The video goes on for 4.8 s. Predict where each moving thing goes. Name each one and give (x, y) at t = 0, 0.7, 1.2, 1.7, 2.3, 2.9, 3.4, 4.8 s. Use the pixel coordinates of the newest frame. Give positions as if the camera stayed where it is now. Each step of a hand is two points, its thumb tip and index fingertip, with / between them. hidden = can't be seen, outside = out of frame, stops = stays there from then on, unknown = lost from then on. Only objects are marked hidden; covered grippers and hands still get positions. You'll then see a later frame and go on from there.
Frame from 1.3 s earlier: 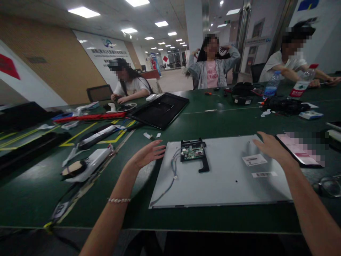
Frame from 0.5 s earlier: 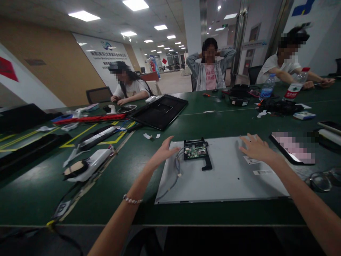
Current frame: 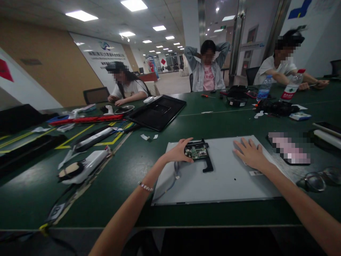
green circuit board in black bracket: (197, 151) (216, 159) stops
small white tape piece: (156, 137) (156, 137) (156, 137) (157, 136) (158, 135) (210, 139) (217, 146) (216, 147)
left hand: (193, 163)/(193, 138) (213, 173)/(210, 145) (200, 158)/(198, 139) (158, 142)/(161, 139) (157, 137)/(158, 140) (207, 144)/(208, 146) (214, 149)/(216, 150) (150, 139)/(147, 138)

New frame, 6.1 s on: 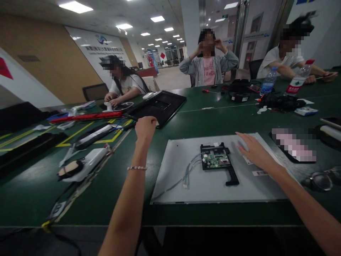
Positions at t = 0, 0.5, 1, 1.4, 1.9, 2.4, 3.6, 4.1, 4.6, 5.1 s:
gray LCD panel: (223, 168) (223, 168) (223, 168) (223, 168) (223, 168) (223, 168) (223, 168) (224, 168) (209, 167) (196, 167)
longer white tape strip: (157, 123) (170, 137) (189, 156) (187, 166) (186, 166) (188, 167) (190, 168) (124, 161) stops
left hand: (156, 122)/(158, 122) (197, 164)/(199, 161) (190, 177)/(190, 162) (186, 178)/(188, 164) (189, 179)/(194, 170) (190, 177)/(194, 168) (192, 173)/(189, 161) (161, 178)/(157, 169) (154, 181)/(142, 170) (154, 182)/(143, 173)
right hand: (239, 145)/(236, 133) (206, 166)/(196, 149) (200, 159)/(194, 157) (198, 173)/(193, 173) (197, 178)/(194, 178) (197, 192)/(194, 181) (254, 165)/(248, 148) (271, 158)/(268, 147) unknown

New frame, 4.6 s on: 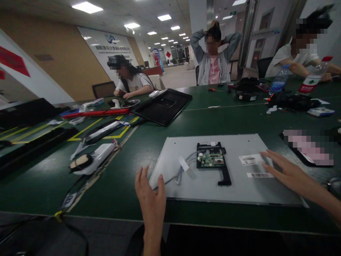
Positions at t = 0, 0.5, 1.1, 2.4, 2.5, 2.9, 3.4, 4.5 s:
gray LCD panel: (215, 166) (201, 165) (179, 160) (162, 160) stops
green circuit board in black bracket: (211, 158) (211, 158) (211, 158) (155, 149) (151, 146) (150, 143) stops
small white tape piece: (213, 144) (213, 144) (213, 144) (213, 144) (213, 144) (213, 144) (157, 131) (137, 128)
left hand: (160, 176)/(149, 166) (161, 178)/(150, 168) (164, 178)/(155, 169) (164, 163)/(163, 151) (162, 157)/(161, 146) (158, 147)/(156, 138) (155, 135)/(157, 131) (133, 133)/(133, 131)

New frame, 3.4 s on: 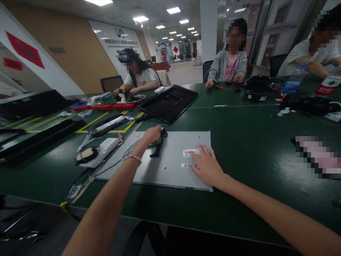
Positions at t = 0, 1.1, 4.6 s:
small white tape piece: (161, 128) (141, 124) (158, 130)
left hand: (159, 132)/(161, 128) (136, 129)/(137, 127) (136, 142)/(130, 144)
right hand: (190, 165)/(190, 152) (190, 165)/(190, 152) (230, 144)/(227, 138)

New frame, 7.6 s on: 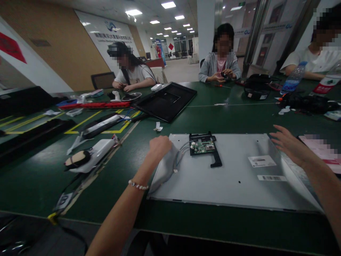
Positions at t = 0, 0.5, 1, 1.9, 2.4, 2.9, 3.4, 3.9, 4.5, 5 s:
green circuit board in black bracket: (202, 146) (210, 145) (224, 151) (227, 152) (229, 153) (232, 156) (233, 155) (233, 154) (234, 155) (236, 155)
small white tape piece: (159, 129) (159, 129) (159, 129) (159, 129) (159, 129) (159, 129) (159, 129) (164, 128) (169, 133) (186, 129)
left hand: (169, 142)/(166, 145) (197, 142)/(194, 129) (217, 161)/(215, 137) (191, 132)/(184, 127) unknown
right hand: (271, 133)/(273, 126) (261, 145)/(264, 137) (264, 143)/(265, 135) (265, 142)/(266, 133) (243, 163)/(236, 133) (247, 165)/(239, 135) unknown

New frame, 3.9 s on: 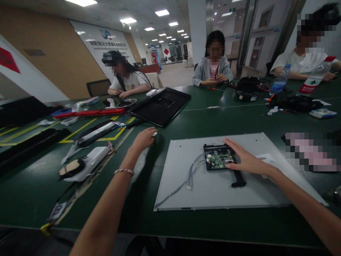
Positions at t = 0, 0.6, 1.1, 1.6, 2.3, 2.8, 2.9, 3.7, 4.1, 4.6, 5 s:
small white tape piece: (155, 134) (159, 140) (174, 135) (224, 142) (224, 143) (221, 144) stops
longer white tape strip: (151, 133) (151, 133) (151, 133) (151, 133) (151, 133) (151, 133) (151, 133) (155, 139) (155, 138) (187, 147) (191, 170)
left hand: (154, 138)/(160, 132) (157, 141)/(160, 143) (173, 138)/(173, 138) (218, 144)/(220, 144) (220, 144)/(224, 139) (215, 145)/(219, 134) (208, 143)/(213, 133) (153, 145)/(157, 137) (152, 142)/(157, 140) (183, 153)/(188, 144) (190, 169)/(193, 152)
right hand: (228, 166)/(223, 140) (229, 165)/(226, 141) (229, 164)/(226, 141) (228, 165)/(225, 141) (228, 165)/(226, 140) (228, 164)/(227, 140) (229, 161)/(226, 140) (224, 154)/(218, 147) (226, 152)/(219, 145) (208, 161)/(200, 147) (198, 164)/(193, 165)

